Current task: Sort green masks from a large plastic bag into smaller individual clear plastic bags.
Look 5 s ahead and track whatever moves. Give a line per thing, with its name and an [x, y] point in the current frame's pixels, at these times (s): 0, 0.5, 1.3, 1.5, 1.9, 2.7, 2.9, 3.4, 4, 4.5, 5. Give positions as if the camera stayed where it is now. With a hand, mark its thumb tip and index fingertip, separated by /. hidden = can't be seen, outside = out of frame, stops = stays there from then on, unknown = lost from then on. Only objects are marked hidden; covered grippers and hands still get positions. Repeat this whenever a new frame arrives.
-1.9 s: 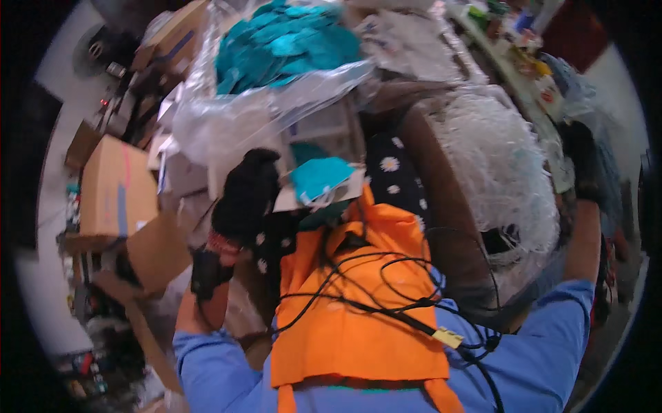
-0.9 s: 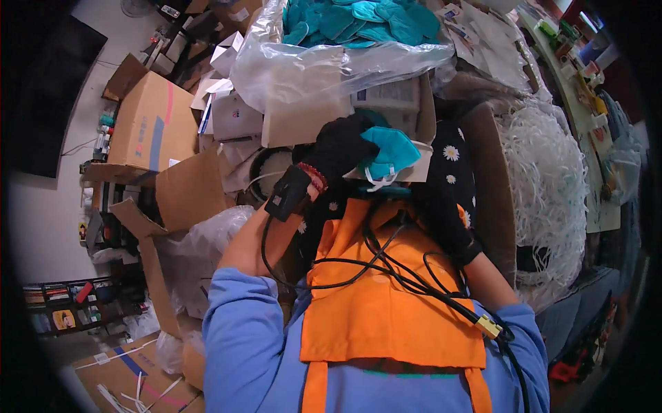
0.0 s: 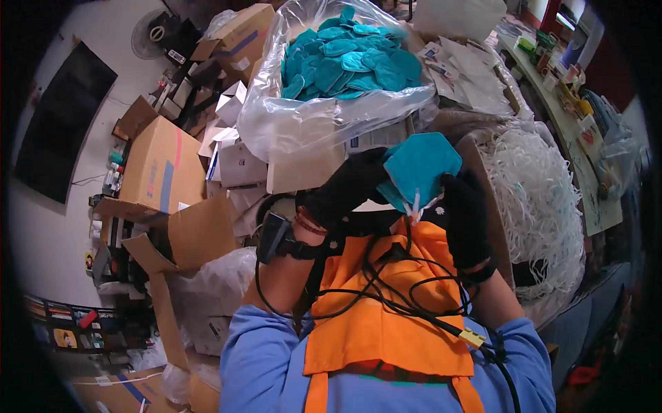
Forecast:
stack of teal face masks: [420, 168] [421, 153] [425, 167] [433, 172] [404, 153] [420, 173] [425, 181] [414, 164] [408, 165] [410, 172] [405, 168]
bunch of white elastic straps: [415, 208] [419, 204] [445, 219] [450, 214] [450, 172] [443, 226] [455, 206] [447, 184] [433, 190] [430, 193] [427, 196]
left hand: [393, 173]/[401, 159] [421, 202]/[418, 164] [427, 198]/[428, 183] [427, 212]/[438, 190] [403, 178]/[409, 155] [420, 205]/[424, 176] [423, 222]/[433, 197] [412, 209]/[413, 180] [409, 197]/[411, 176] [406, 202]/[412, 193] [401, 186]/[409, 178]
right hand: [451, 181]/[447, 175] [440, 185]/[441, 165] [468, 171]/[457, 165] [484, 156]/[472, 148] [480, 170]/[473, 161] [447, 170]/[436, 162] [474, 157]/[461, 149] [459, 172]/[452, 171] [431, 197]/[432, 183] [447, 178]/[448, 174] [420, 198]/[419, 181]

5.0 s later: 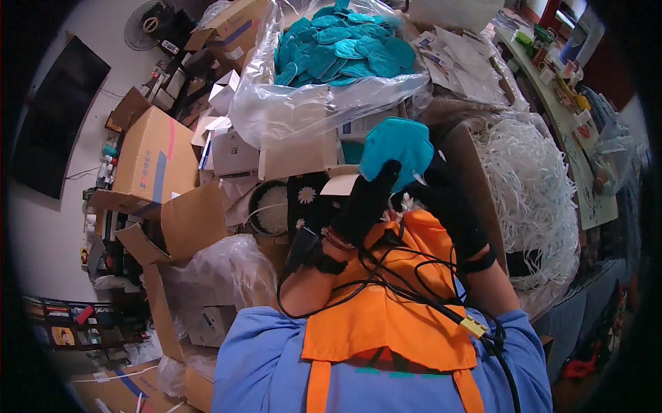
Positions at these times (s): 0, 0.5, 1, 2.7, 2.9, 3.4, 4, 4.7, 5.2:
stack of teal face masks: [397, 151] [427, 181] [435, 151] [418, 174] [393, 146] [398, 155] [399, 166] [398, 175] [400, 169]
bunch of white elastic straps: [420, 180] [461, 167] [454, 190] [459, 171] [447, 164] [446, 150] [446, 163] [442, 166] [452, 169]
left hand: [393, 170]/[402, 163] [432, 211]/[434, 189] [431, 209]/[433, 179] [424, 198]/[420, 176] [409, 189]/[402, 162] [400, 203]/[403, 185] [397, 194]/[395, 168] [421, 205]/[421, 184] [401, 178]/[411, 162]
right hand: [413, 183]/[412, 165] [494, 147]/[488, 132] [482, 164]/[473, 150] [455, 156]/[449, 157] [450, 164]/[441, 157] [438, 152]/[427, 151] [437, 166]/[432, 153] [426, 182]/[427, 167] [431, 170]/[429, 165]

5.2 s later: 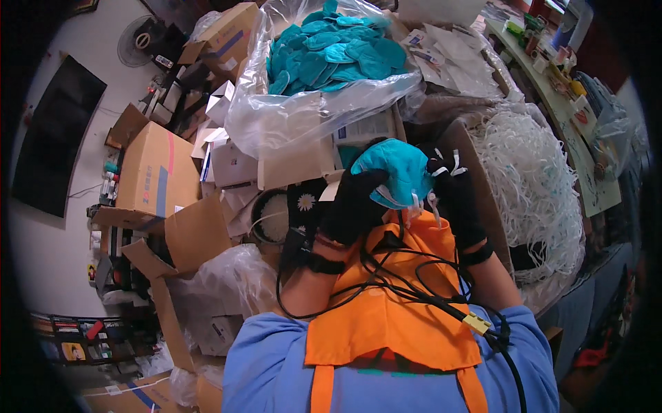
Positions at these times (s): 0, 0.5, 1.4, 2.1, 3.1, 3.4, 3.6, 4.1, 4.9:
stack of teal face masks: [395, 171] [403, 160] [402, 181] [330, 54] hidden hidden hidden hidden hidden
bunch of white elastic straps: [449, 167] [424, 198] [481, 166] [460, 166] [459, 188] [463, 184] [474, 184] [492, 186] [464, 198]
white elastic strap: hidden hidden hidden hidden hidden hidden [463, 186] [361, 141] [422, 174]
left hand: [395, 181]/[406, 164] [394, 183]/[400, 169] [407, 196]/[405, 186] [363, 86]/[364, 74] [448, 205]/[453, 195] [440, 217]/[451, 215] [428, 235]/[443, 231] [423, 185]/[425, 170] [442, 224]/[455, 191]
right hand: [428, 170]/[426, 165] [409, 190]/[410, 165] [511, 159]/[505, 146] [457, 174]/[448, 168] [473, 141]/[455, 133] [484, 136]/[467, 128] [494, 139]/[484, 124] [510, 140]/[498, 128] [481, 134]/[464, 142]

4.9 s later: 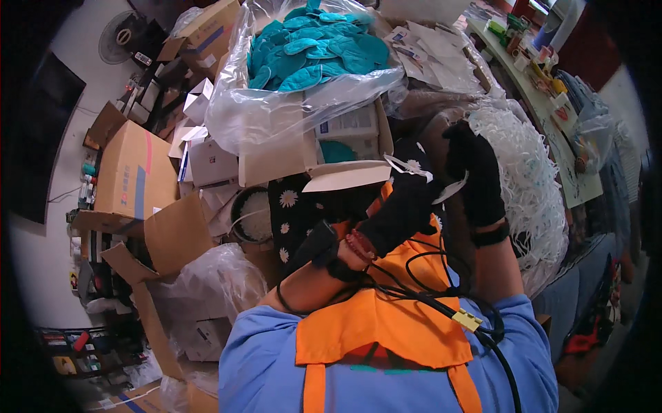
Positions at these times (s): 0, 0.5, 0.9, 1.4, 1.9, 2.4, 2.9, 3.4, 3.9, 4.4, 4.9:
white elastic strap: [407, 167] [409, 176] [414, 203] [418, 217] [415, 258] [407, 313] hidden hidden hidden hidden hidden
single teal face mask: [337, 152] [337, 152] [337, 152] [337, 152] [337, 152] [337, 152] [337, 152] [337, 152] [339, 151] [353, 169] [355, 145]
left hand: [428, 216]/[440, 184] [414, 207]/[425, 199] [408, 216]/[419, 196] [404, 229]/[410, 232] [392, 292]/[403, 280] [372, 332]/[374, 321] [227, 212]/[230, 203] [220, 174]/[221, 167] [325, 152]/[331, 139] [348, 158]/[351, 155] [344, 148]/[347, 137]
right hand: [467, 127]/[450, 134] [440, 175]/[444, 124] [404, 225]/[395, 194] [419, 228]/[406, 211] [423, 277]/[408, 266] [449, 301]/[446, 298] [515, 160]/[514, 149] [554, 143]/[558, 131] [522, 134]/[519, 122] [441, 140]/[437, 134] [412, 139]/[411, 134]

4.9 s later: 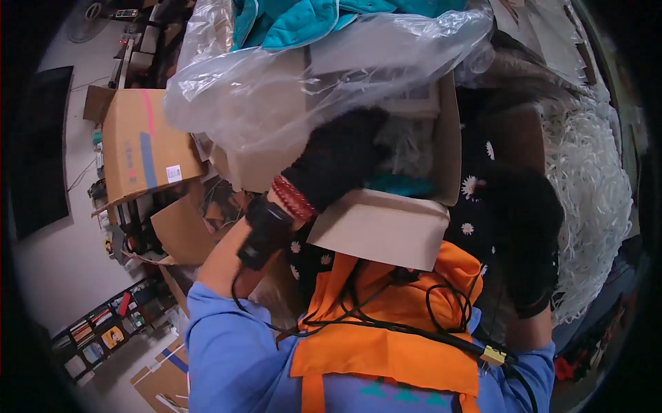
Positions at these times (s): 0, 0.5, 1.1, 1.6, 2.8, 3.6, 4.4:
teal masks in clear packets: hidden hidden hidden [427, 75] [430, 234] [392, 218] [368, 234]
left hand: [379, 147]/[386, 123] [355, 92]/[360, 68] [367, 101]/[370, 73] [363, 113]/[365, 89] [396, 249]/[409, 227] [321, 218]/[308, 194] [374, 130]/[378, 87]
right hand: [490, 189]/[492, 181] [422, 229]/[414, 210] [422, 225]/[413, 205] [434, 230]/[435, 203] [383, 319]/[382, 313] [372, 295]/[368, 284] [397, 266]/[399, 253]

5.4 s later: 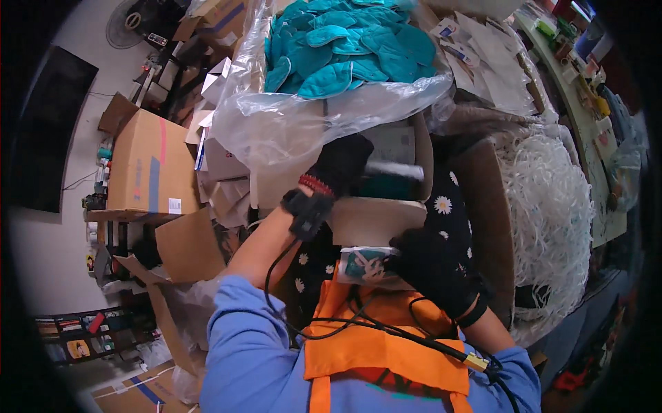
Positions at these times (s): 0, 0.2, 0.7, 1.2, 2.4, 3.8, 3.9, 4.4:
teal masks in clear packets: [369, 266] [381, 271] [381, 271] [381, 271] hidden [363, 296] [362, 299] [369, 295]
teal mask in clear packet: [391, 170] [380, 163] [403, 241] [399, 270] [379, 286] [364, 254] [370, 250] [361, 258]
left hand: [361, 160]/[366, 152] [360, 195]/[366, 188] [366, 249]/[353, 213] [385, 235]/[381, 226] [343, 247]/[343, 215] [318, 230]/[318, 207] [314, 212]/[312, 190] [365, 130]/[368, 119]
right hand: [397, 259]/[396, 246] [432, 235]/[438, 210] [399, 235]/[398, 207] [388, 247]/[385, 238] [391, 295]/[392, 285] [376, 284]/[368, 269] [367, 285]/[359, 263] [382, 249]/[384, 224]

